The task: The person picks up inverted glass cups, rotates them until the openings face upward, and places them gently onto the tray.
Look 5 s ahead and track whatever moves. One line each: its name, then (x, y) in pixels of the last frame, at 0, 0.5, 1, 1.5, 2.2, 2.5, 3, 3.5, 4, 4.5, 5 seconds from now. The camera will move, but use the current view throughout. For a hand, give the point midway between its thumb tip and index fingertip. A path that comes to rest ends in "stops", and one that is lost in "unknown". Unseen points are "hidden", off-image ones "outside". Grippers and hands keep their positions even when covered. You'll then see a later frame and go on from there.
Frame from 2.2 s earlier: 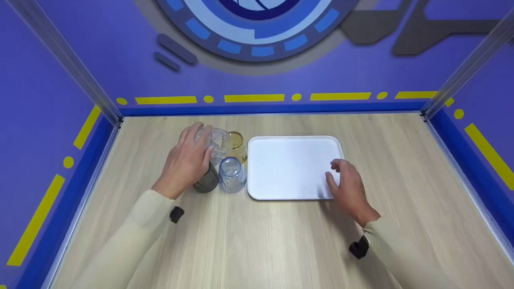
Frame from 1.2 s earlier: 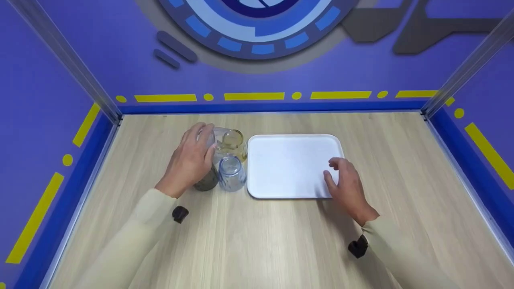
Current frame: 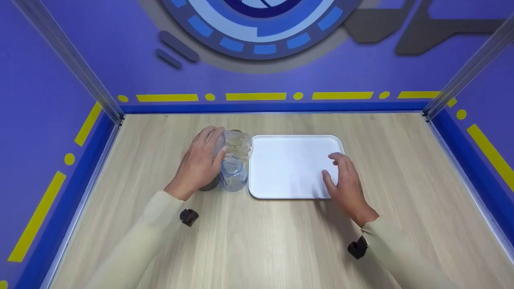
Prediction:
clear glass cup: (234, 144) (239, 147) (243, 149) (248, 150) (255, 153) (258, 153) (263, 154) (268, 155) (274, 156) (278, 158) (283, 159)
left hand: (228, 141) (232, 142) (236, 142) (239, 144) (246, 146) (247, 146) (252, 147) (256, 147) (263, 148) (267, 150) (269, 152)
right hand: (328, 167) (326, 166) (325, 167) (323, 167) (321, 166) (317, 168) (315, 167) (311, 167) (308, 167) stops

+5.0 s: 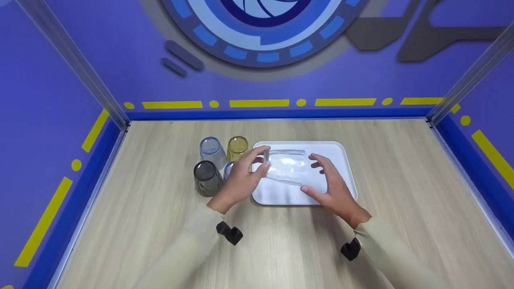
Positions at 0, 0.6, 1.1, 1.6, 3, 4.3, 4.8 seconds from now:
clear glass cup: (286, 165) (290, 167) (291, 169) (291, 170) (296, 174) (303, 179) (302, 184)
left hand: (273, 158) (276, 159) (277, 160) (277, 160) (280, 162) (293, 173) (300, 186)
right hand: (308, 173) (308, 176) (307, 177) (307, 176) (310, 180) (309, 183) (306, 189)

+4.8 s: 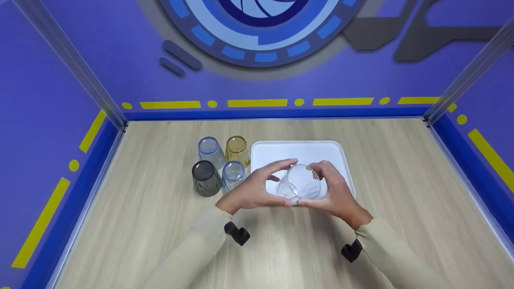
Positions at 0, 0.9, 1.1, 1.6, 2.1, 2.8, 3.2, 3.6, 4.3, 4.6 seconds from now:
clear glass cup: (300, 183) (295, 187) (294, 188) (291, 189) (291, 185) (286, 177) (283, 173) (283, 172) (283, 168) (282, 165)
left hand: (298, 185) (300, 187) (301, 188) (300, 190) (299, 185) (293, 175) (290, 173) (290, 174) (291, 170) (289, 167)
right hand: (304, 188) (302, 192) (302, 193) (301, 192) (303, 186) (308, 183) (311, 183) (316, 181) (324, 177) (330, 175)

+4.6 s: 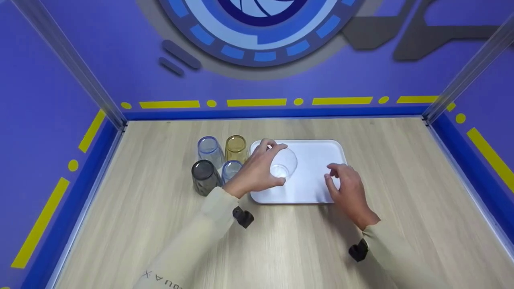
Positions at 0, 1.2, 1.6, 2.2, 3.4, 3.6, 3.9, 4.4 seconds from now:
clear glass cup: (282, 164) (278, 156) (276, 154) (275, 149) stops
left hand: (288, 166) (284, 159) (281, 157) (279, 151) (276, 150) stops
right hand: (329, 174) (344, 173) (346, 172) (350, 171) (352, 175) stops

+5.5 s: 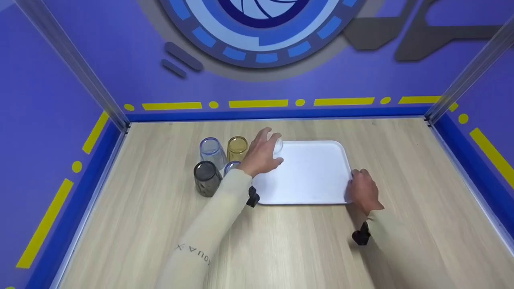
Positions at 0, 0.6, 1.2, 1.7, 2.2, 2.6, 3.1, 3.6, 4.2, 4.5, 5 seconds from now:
left hand: (285, 150) (284, 150) (281, 150) (279, 151) (275, 152) (272, 153) (265, 154) (260, 153) (251, 155) (246, 157) (238, 159)

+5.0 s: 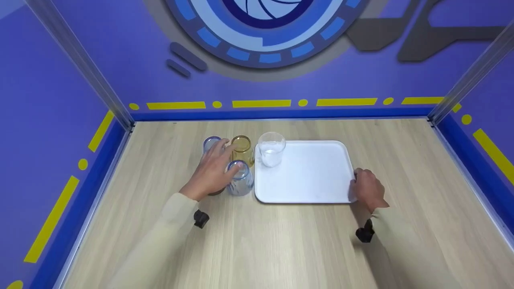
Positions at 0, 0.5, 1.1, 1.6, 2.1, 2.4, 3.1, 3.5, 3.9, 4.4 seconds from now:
dark gray glass cup: (215, 189) (215, 189) (215, 189) (215, 189) (215, 175) (218, 174) stops
left hand: (242, 157) (235, 161) (230, 165) (225, 168) stops

